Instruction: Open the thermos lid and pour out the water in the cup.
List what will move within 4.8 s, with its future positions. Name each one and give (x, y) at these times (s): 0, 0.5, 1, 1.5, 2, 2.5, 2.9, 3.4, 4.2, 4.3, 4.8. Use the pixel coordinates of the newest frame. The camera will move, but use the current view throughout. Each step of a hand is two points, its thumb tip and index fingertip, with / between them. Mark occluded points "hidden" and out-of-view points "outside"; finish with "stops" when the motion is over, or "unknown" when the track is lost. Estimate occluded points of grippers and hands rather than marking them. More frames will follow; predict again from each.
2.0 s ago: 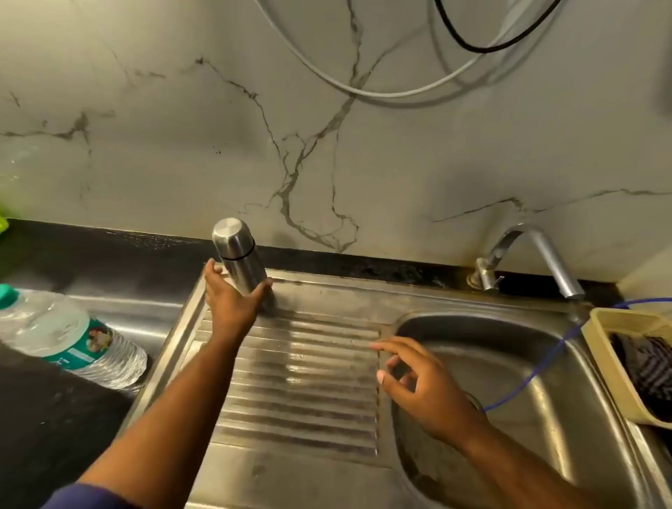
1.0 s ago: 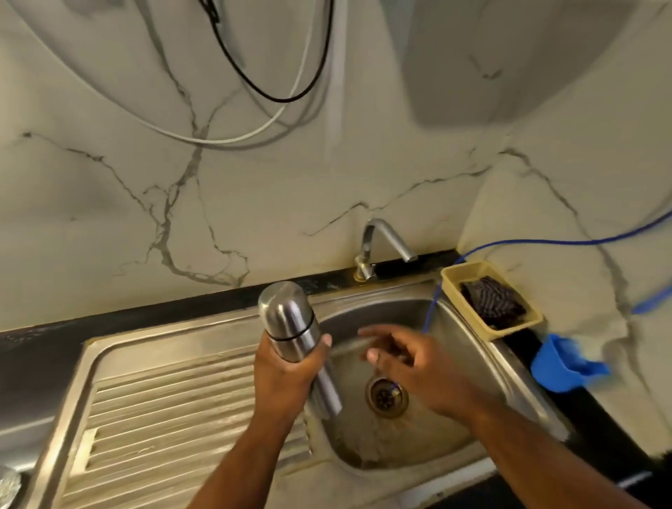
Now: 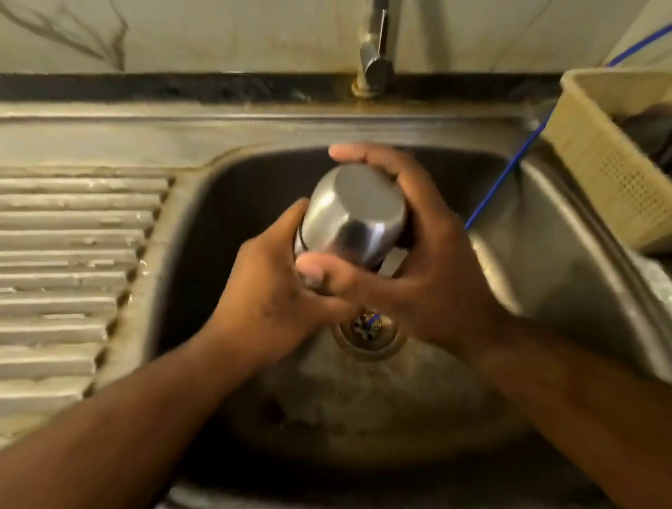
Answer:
stainless steel thermos body: (302, 252) (342, 299) (339, 315) (306, 329) (315, 370) (305, 325) (303, 325) (305, 329) (299, 309) (294, 307) (293, 305)
steel thermos cup lid: (355, 212) hidden (428, 385) (388, 360) hidden (452, 385) (450, 376) (451, 380) hidden (591, 334) (502, 377)
black thermos stopper: hidden hidden hidden hidden hidden hidden hidden hidden (363, 193) (349, 184) (341, 181)
left hand: (367, 297)/(349, 237) (417, 301)/(366, 222) (424, 277)/(388, 199) (408, 289)/(387, 193) (393, 349)/(398, 272) (388, 308)/(378, 222) (385, 312)/(378, 226) (381, 316)/(380, 233) (370, 292)/(348, 219) (365, 283)/(338, 213) (362, 279)/(331, 216)
right hand: (309, 267)/(343, 161) (317, 280)/(386, 136) (312, 102)/(373, 152) (343, 131)/(355, 168) (350, 242)/(349, 250) (362, 286)/(354, 210) (354, 274)/(385, 220) (356, 278)/(386, 229) (427, 223)/(462, 110) (444, 246)/(458, 144) (479, 318)/(485, 314)

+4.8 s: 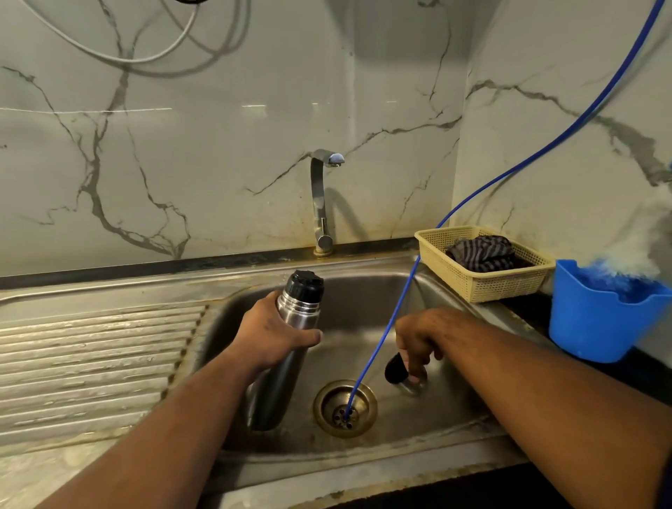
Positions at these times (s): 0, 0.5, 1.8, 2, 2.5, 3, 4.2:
stainless steel thermos body: (282, 363) (285, 365) (306, 364) (298, 363) (287, 360) stops
black thermos stopper: (304, 285) (311, 291) (326, 299) (325, 284) (321, 294) (320, 302) (345, 269)
left hand: (322, 338)/(302, 306) (325, 344)/(307, 307) (341, 357)/(343, 319) (339, 351)/(327, 306) (331, 349)/(325, 302) (327, 354)/(320, 307) (326, 359)/(314, 315)
right hand: (411, 371)/(411, 364) (327, 261)/(343, 284) (303, 300)/(301, 296) (288, 293)/(335, 291) (311, 317)/(290, 280) (322, 328)/(289, 293) (332, 292)/(334, 254)

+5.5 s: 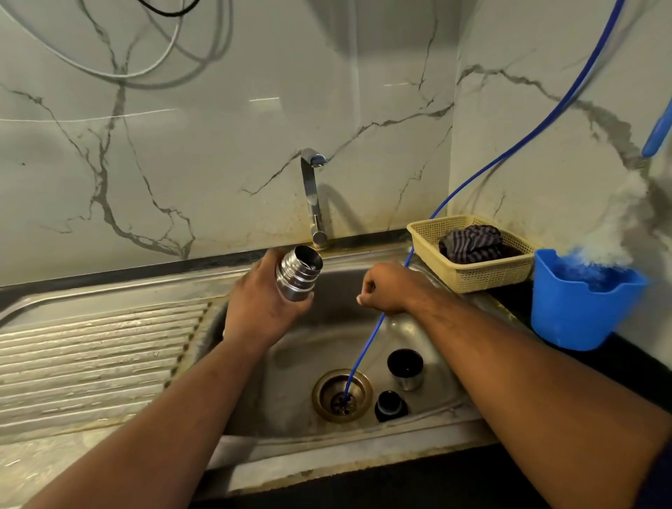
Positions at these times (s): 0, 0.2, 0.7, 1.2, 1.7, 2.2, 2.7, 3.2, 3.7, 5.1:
stainless steel thermos body: (267, 299) (263, 282) (236, 284) (221, 284) (222, 283) (222, 285) (223, 283) (224, 282) stops
left hand: (316, 296)/(291, 257) (308, 281)/(292, 237) (282, 288)/(272, 243) (266, 286)/(262, 245) (260, 295)/(263, 248) (257, 300)/(267, 251) (256, 300)/(269, 253) (259, 297)/(274, 254) (258, 297)/(275, 253) (257, 296)/(281, 252)
right hand: (357, 297)/(366, 301) (359, 282)/(367, 293) (358, 282)/(364, 292) (355, 285)/(361, 295) (354, 288)/(360, 298) (350, 290)/(358, 297) stops

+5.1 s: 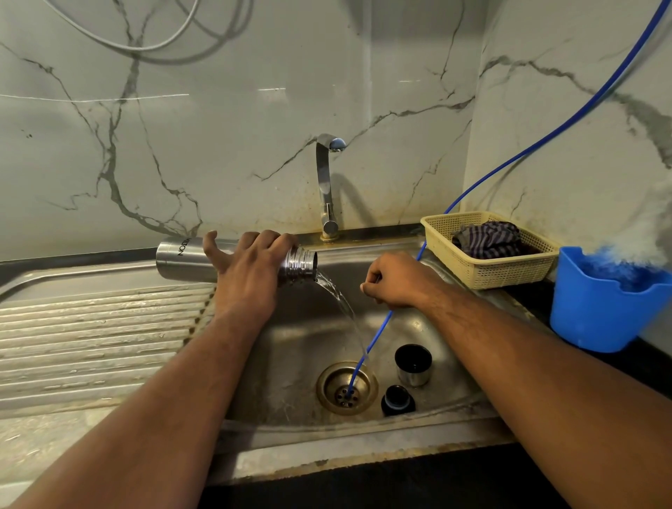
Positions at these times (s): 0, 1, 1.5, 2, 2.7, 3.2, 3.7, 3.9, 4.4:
stainless steel thermos body: (236, 261) (241, 261) (243, 258) (243, 255) (257, 247) (264, 239) (273, 257) (300, 269) (318, 280)
left hand: (268, 282)/(295, 237) (279, 274)/(302, 239) (281, 275)/(304, 239) (285, 278)/(304, 244) (296, 283)/(321, 250) (297, 284)/(326, 251) (308, 285)/(325, 236) (339, 267)/(306, 225) (347, 260)/(322, 230)
right hand: (361, 284)/(371, 292) (359, 287)/(368, 294) (359, 286)/(367, 292) (355, 286)/(362, 290) (357, 283)/(364, 285) (356, 285)/(363, 289) (356, 284)/(356, 280) (343, 300)/(333, 265) (325, 297)/(326, 256)

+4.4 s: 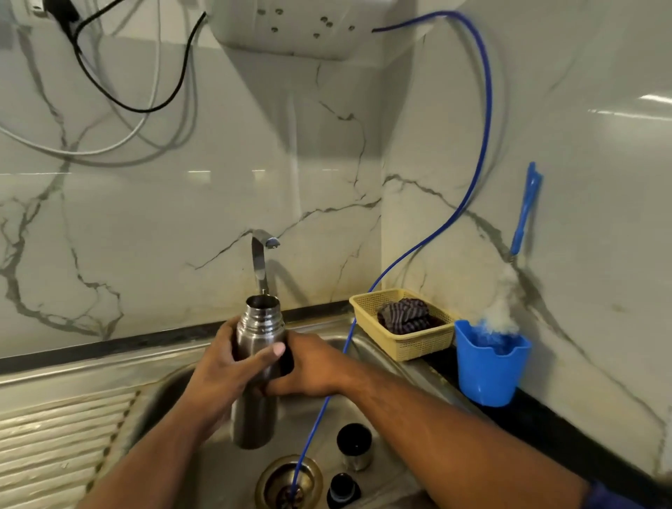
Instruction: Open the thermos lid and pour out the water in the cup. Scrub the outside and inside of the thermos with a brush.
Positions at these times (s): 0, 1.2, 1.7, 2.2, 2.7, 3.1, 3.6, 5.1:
stainless steel thermos body: (257, 373) (271, 405) (220, 391) (209, 404) (206, 413) (221, 413) (210, 408) (224, 389)
blue and white bottle brush: (505, 294) (491, 248) (399, 242) (297, 323) (293, 355) (302, 350) (300, 379) (318, 381)
left hand: (286, 351)/(260, 321) (313, 387)/(281, 351) (188, 321)/(199, 347) (199, 333)/(228, 360) (213, 338)/(236, 366) (208, 345)/(234, 368) (203, 347)/(224, 363) (212, 338)/(232, 361)
right hand: (266, 389)/(265, 346) (524, 243)/(492, 240) (400, 242)/(393, 232) (283, 336)/(258, 310) (284, 367)/(257, 329) (301, 358)/(267, 325) (297, 390)/(256, 362) (312, 386)/(274, 368)

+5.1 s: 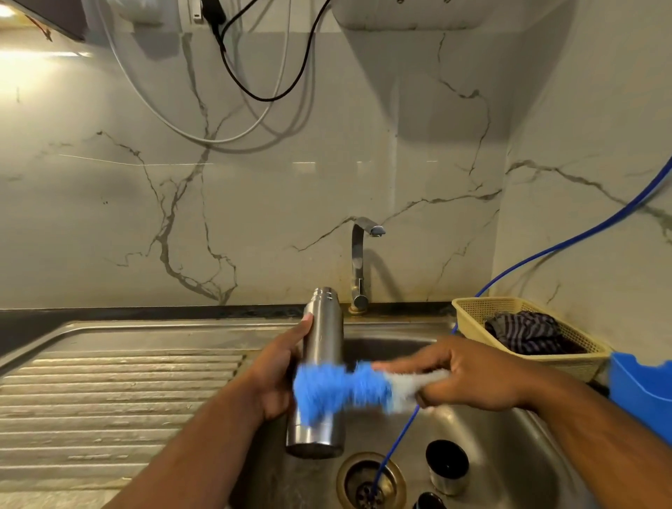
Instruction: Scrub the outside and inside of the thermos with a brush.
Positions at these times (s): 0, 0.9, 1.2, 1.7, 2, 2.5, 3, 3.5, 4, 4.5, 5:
stainless steel thermos body: (319, 373) (315, 380) (319, 378) (323, 381) (323, 384) (296, 369) (289, 346) (268, 340) (261, 335) stops
blue and white bottle brush: (415, 386) (415, 378) (414, 358) (419, 333) (414, 339) (405, 367) (426, 358) (394, 364) (411, 338) (392, 338) (413, 329)
left hand: (312, 320)/(327, 346) (306, 319)/(329, 349) (320, 311)/(333, 349) (293, 303)/(338, 356) (298, 306)/(334, 349) (289, 311)/(309, 339) (278, 311)/(304, 343) (256, 309)/(287, 332) (238, 308)/(271, 320) (237, 310)/(266, 319) (233, 310)/(265, 311)
right hand: (413, 392)/(373, 364) (418, 390)/(378, 359) (416, 372)/(386, 337) (414, 347)/(392, 309) (409, 351)/(388, 311) (389, 390)/(364, 340) (414, 382)/(391, 334) (377, 388)/(358, 337) (390, 351)/(382, 309) (371, 357)/(361, 314) (393, 347)/(385, 304)

